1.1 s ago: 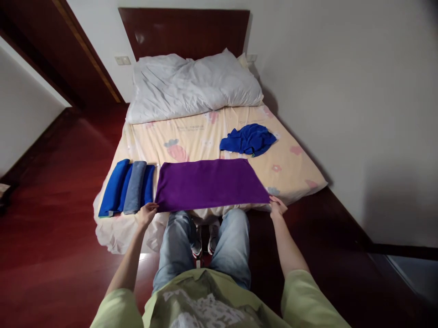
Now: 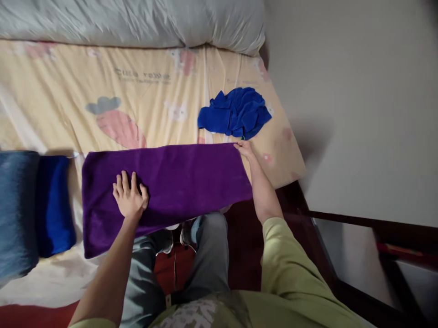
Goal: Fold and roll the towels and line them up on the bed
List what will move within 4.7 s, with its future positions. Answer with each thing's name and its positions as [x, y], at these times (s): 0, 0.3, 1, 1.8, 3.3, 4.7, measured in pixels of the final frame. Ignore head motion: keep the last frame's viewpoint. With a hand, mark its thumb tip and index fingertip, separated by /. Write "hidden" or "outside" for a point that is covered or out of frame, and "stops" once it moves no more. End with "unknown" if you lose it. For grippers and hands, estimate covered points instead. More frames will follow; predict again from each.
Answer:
purple towel: [171, 185] [170, 187] [185, 183] [188, 180] [177, 185] [177, 185]
left hand: [145, 189]/[137, 173] [145, 189]/[137, 173] [135, 179]/[123, 167] [104, 149]/[92, 156] [119, 214]/[106, 198] [142, 286]/[139, 266]

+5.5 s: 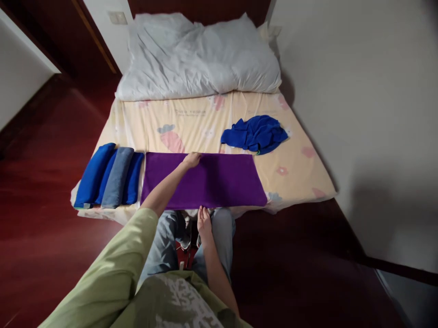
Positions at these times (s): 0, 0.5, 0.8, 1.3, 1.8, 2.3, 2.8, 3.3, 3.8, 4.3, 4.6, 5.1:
purple towel: [203, 179] [203, 180] [202, 180] [202, 180] [197, 179] [174, 148] [155, 172] [150, 178] [163, 195] [162, 223] [170, 202] [171, 119]
left hand: [199, 158]/[202, 159] [206, 155]/[205, 155] [204, 151]/[204, 151] [202, 148]/[202, 147] [190, 120]/[187, 121] [44, 70]/[52, 68] [4, 100]/[6, 86] outside/[2, 106] [19, 115]/[30, 110] [54, 173]/[65, 161] [98, 155]/[99, 149] [97, 109]/[101, 105]
right hand: [204, 208]/[202, 207] [203, 208]/[202, 209] [203, 211]/[203, 212] [203, 212]/[203, 215] [232, 206]/[235, 206] [291, 116]/[289, 112] [281, 99]/[287, 103] [278, 124]/[290, 124] [285, 153]/[303, 151] [279, 200]/[288, 193] [245, 158]/[254, 158] [238, 113]/[247, 118]

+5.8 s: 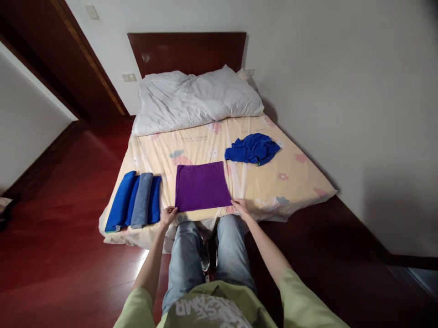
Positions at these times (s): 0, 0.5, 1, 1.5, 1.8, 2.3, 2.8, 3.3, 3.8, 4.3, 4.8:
purple towel: [203, 186] [203, 192] [203, 195] [202, 192] [202, 193] [202, 192] [202, 186] stops
left hand: [177, 207]/[176, 209] [178, 205]/[177, 207] [181, 173]/[181, 173] [179, 167]/[180, 169] [182, 169]/[181, 169] [181, 169]/[181, 168] [197, 174]/[195, 168] [198, 174]/[194, 167] [199, 183]/[196, 175] [189, 194]/[183, 185] [187, 210]/[189, 199]
right hand: [228, 199]/[231, 202] [228, 199]/[231, 201] [221, 172]/[223, 173] [224, 169]/[224, 171] [221, 169]/[223, 170] [218, 166]/[220, 166] [209, 173]/[210, 166] [202, 176]/[205, 168] [207, 186]/[209, 177] [218, 194]/[219, 185] [218, 207]/[214, 197]

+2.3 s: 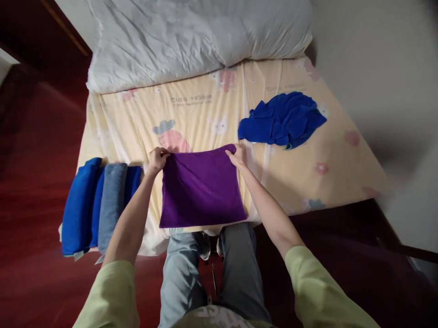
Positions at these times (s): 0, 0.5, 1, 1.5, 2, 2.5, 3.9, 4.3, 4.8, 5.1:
purple towel: [202, 187] [201, 180] [201, 180] [201, 180] [201, 180] [201, 180] [201, 192] [202, 197] [202, 194] [202, 192]
left hand: [169, 154]/[169, 152] [193, 165]/[191, 153] [195, 163]/[189, 151] [197, 179]/[193, 166] [183, 195]/[174, 181] [180, 222]/[183, 205] [164, 236]/[171, 228] [163, 242]/[171, 236] [166, 240]/[168, 234] [165, 231]/[167, 227]
right hand: [226, 149]/[229, 149] [212, 161]/[214, 150] [201, 166]/[205, 153] [209, 183]/[212, 169] [225, 195]/[227, 181] [225, 217]/[220, 203] [244, 224]/[235, 217] [248, 228]/[238, 222] [245, 223]/[239, 217] [243, 216]/[241, 211]

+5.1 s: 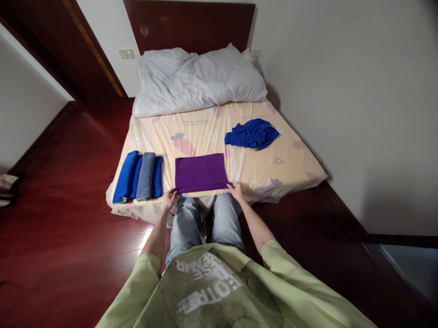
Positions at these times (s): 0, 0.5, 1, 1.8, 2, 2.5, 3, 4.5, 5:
left hand: [178, 189]/[178, 190] [176, 186]/[177, 187] [176, 186]/[176, 187] [178, 185]/[176, 187] [179, 186]/[176, 184] [181, 192]/[185, 187] [182, 191]/[185, 184] [176, 189]/[177, 192] [175, 187]/[176, 192]

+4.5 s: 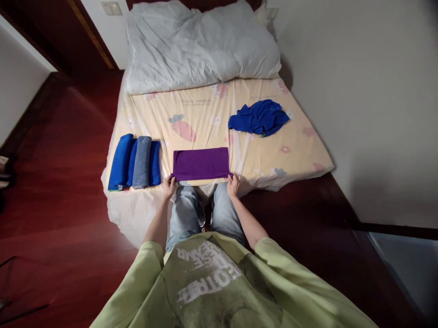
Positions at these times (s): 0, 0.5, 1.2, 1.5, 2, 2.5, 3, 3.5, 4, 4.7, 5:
left hand: [174, 177]/[175, 180] [173, 175]/[174, 180] [174, 174]/[174, 177] [175, 176]/[173, 174] [180, 182]/[181, 173] [177, 182]/[181, 175] [176, 178]/[177, 176] [176, 172]/[175, 174] [177, 171]/[175, 173] [180, 175]/[185, 170] [181, 178]/[184, 168]
right hand: [229, 175]/[228, 177] [230, 173]/[229, 175] [229, 172]/[229, 174] [228, 174]/[227, 172] [225, 180]/[222, 173] [230, 180]/[222, 175] [227, 172]/[227, 172] [226, 165]/[229, 172] [225, 165]/[229, 172] [225, 171]/[221, 168] [225, 174]/[221, 166]

